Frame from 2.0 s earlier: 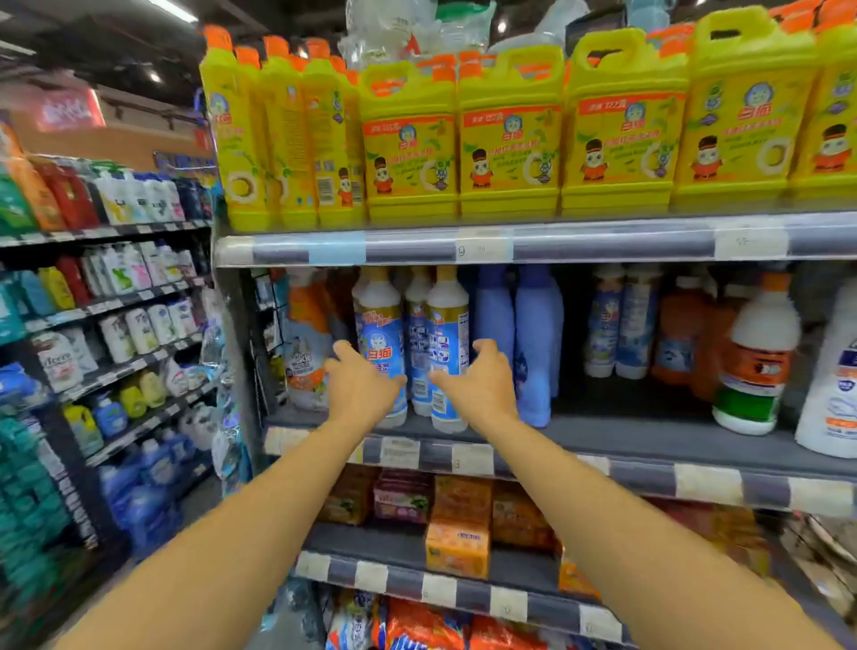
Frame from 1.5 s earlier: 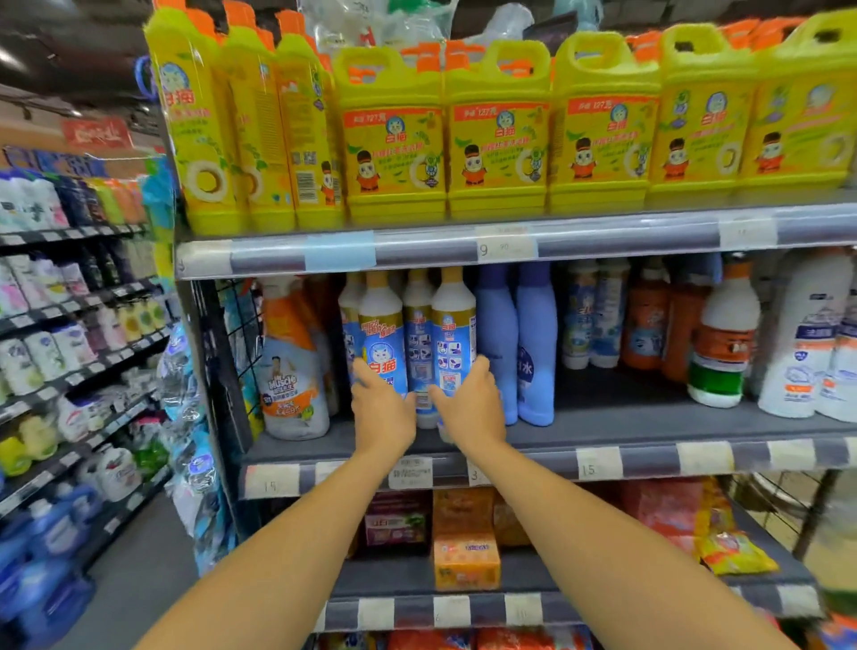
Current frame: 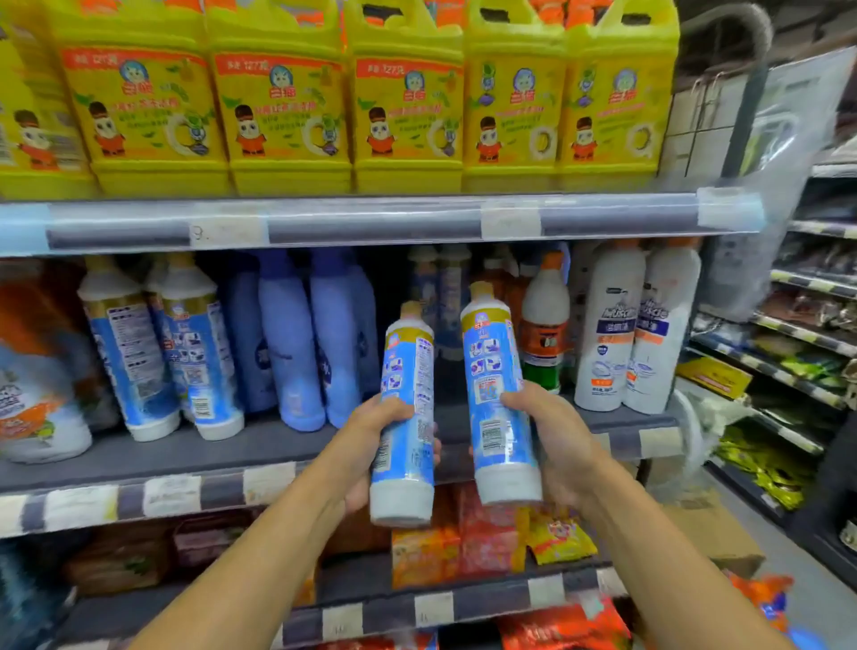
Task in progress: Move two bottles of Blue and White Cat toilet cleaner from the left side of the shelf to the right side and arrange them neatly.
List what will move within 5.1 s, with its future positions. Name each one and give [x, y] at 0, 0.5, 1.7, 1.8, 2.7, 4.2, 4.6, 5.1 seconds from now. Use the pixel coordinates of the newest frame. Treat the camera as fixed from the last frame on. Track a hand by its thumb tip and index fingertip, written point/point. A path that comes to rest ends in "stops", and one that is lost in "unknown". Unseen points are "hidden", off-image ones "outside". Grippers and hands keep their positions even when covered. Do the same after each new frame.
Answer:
blue and white White Cat cleaner bottle: [406, 413] [419, 363] [415, 330] [415, 329] [424, 318] [429, 313] stops
blue and white White Cat cleaner bottle: [495, 395] [475, 334] [464, 305] stops
left hand: [419, 419]/[429, 411] [445, 370]/[431, 359] [435, 342]/[419, 318] [436, 341]/[418, 317] [444, 338]/[423, 308] [443, 434]/[431, 416] [286, 474]/[272, 439] [139, 428]/[112, 391]
right hand: [493, 400]/[482, 393] [448, 351]/[466, 337] [446, 347]/[478, 326] [445, 347]/[479, 326] [489, 424]/[501, 422] [481, 429]/[490, 414] [349, 440]/[351, 410] [190, 415]/[233, 375]

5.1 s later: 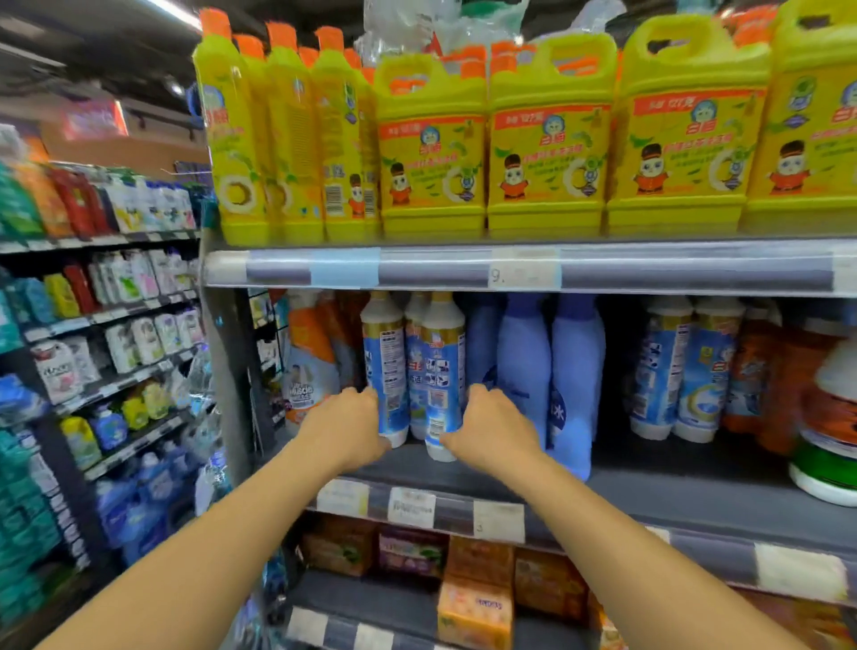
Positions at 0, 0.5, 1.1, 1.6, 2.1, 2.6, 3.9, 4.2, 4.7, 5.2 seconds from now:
blue and white White Cat cleaner bottle: [386, 369] [386, 363] [383, 402] [494, 484] [668, 466] [701, 447] [669, 390] [670, 382] [665, 375] [672, 374]
blue and white White Cat cleaner bottle: [443, 375] [443, 373] [449, 412] [645, 508] [792, 449] [755, 389] [730, 382] stops
left hand: [392, 438]/[371, 400] [406, 395]/[366, 362] [401, 420]/[379, 394] [509, 515]/[496, 468] [698, 487]/[654, 454] [737, 459]/[679, 435] [692, 421]/[656, 380] [695, 418]/[648, 368] [688, 444]/[643, 411] [702, 453]/[665, 427]
right hand: [435, 436]/[467, 403] [416, 393]/[464, 380] [419, 424]/[450, 409] [610, 510]/[622, 492] [749, 450]/[783, 450] [720, 399]/[761, 392] [790, 551]/[768, 500] stops

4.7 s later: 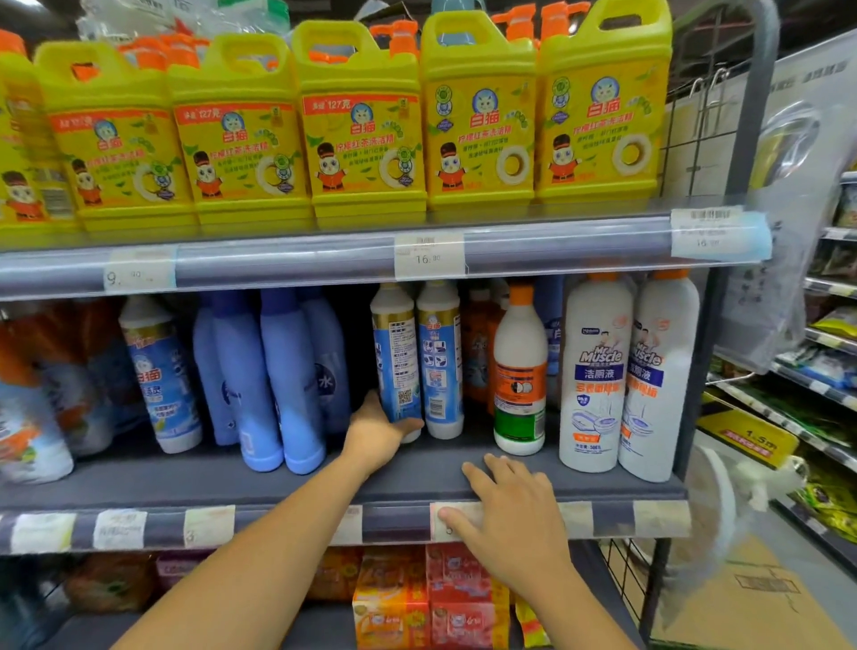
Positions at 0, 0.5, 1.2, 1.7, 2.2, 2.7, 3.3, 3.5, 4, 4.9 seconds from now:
blue and white White Cat cleaner bottle: [161, 375] [161, 375] [161, 375] [161, 375] [174, 374] [95, 427] [87, 484] [85, 482] [154, 497] [445, 439]
blue and white White Cat cleaner bottle: [139, 364] [139, 364] [139, 364] [139, 364] [139, 364] [153, 353] [152, 363] [123, 384] [39, 493] [320, 483]
left hand: [420, 419]/[393, 394] [426, 426]/[410, 406] [136, 476]/[133, 461] [128, 409]/[123, 382] [114, 422]/[117, 379] [169, 387]/[149, 367] [178, 373]/[145, 366] [148, 375]/[137, 376] [92, 485]/[100, 478] [359, 462]/[352, 462]
right hand: [444, 504]/[465, 456] [443, 504]/[466, 459] [217, 491]/[233, 456] [130, 404]/[156, 383] [144, 397]/[194, 379] [59, 454]/[130, 429] [56, 518]/[134, 483] [50, 518]/[138, 481] [151, 502]/[188, 492] [429, 446]/[449, 433]

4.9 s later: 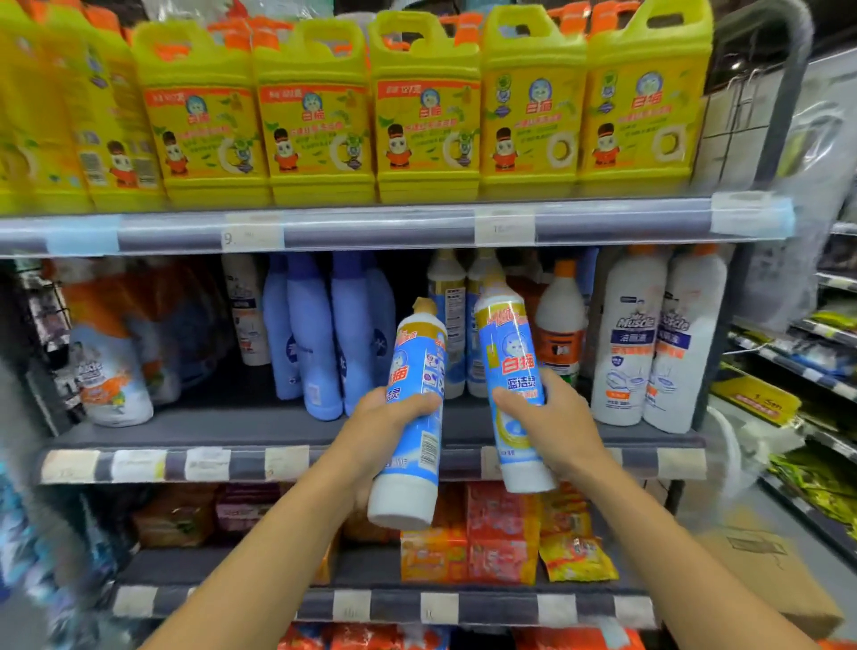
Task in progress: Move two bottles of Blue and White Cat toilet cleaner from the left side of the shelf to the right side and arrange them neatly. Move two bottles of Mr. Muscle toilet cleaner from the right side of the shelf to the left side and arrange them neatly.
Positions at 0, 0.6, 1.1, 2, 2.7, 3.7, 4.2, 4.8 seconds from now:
blue and white White Cat cleaner bottle: [512, 382] [500, 337] [497, 337] stops
blue and white White Cat cleaner bottle: [412, 413] [418, 382] [433, 355] [443, 335] stops
white Mr. Muscle bottle with orange cap: [686, 338] [686, 338] [686, 338] [686, 338] [686, 338] [686, 338] [675, 336] [705, 350]
left hand: [440, 398]/[427, 402] [438, 388]/[428, 376] [453, 371]/[434, 352] [465, 381]/[433, 332] [463, 409]/[437, 381] [570, 408]/[555, 377] [646, 388]/[603, 348] [654, 384]/[614, 350]
right hand: [493, 390]/[506, 382] [473, 356]/[501, 346] [470, 369]/[502, 345] [480, 406]/[506, 380] [476, 401]/[506, 378] [686, 373]/[735, 358] [643, 375]/[672, 352] [682, 382]/[690, 361]

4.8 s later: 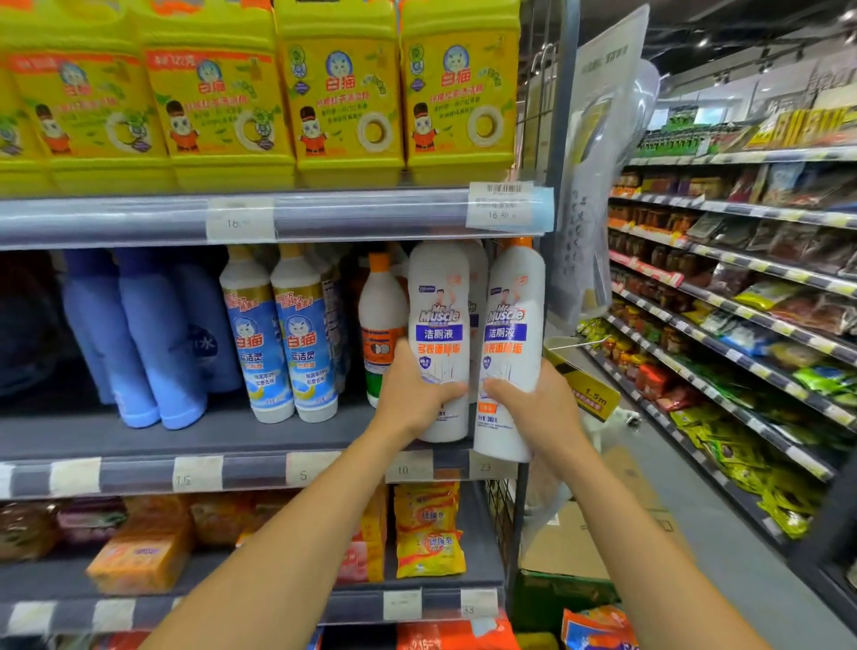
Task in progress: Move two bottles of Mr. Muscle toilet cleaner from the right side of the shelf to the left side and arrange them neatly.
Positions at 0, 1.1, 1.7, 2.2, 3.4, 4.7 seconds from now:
white Mr. Muscle bottle with orange cap: [439, 340] outside outside outside outside outside
white Mr. Muscle bottle with orange cap: [510, 348] outside outside outside [46, 314] [66, 316]
left hand: [465, 384]/[432, 349] outside outside outside outside [0, 362]/outside
right hand: [484, 383]/[501, 359] outside outside outside [36, 334]/[60, 314] outside/[44, 434]

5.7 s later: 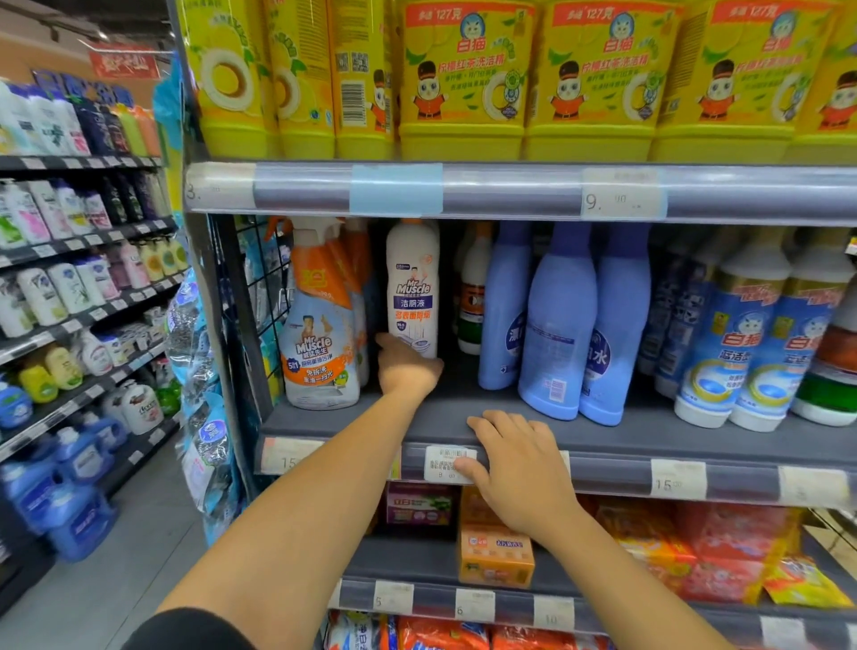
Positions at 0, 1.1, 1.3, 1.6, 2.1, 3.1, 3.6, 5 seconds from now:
left hand: [440, 360]/[396, 342] [658, 482]/[627, 451] [817, 510]/[769, 467] outside outside outside outside/[834, 303] outside
right hand: [456, 453]/[469, 417] [702, 477]/[706, 449] outside/[856, 478] outside outside outside outside outside

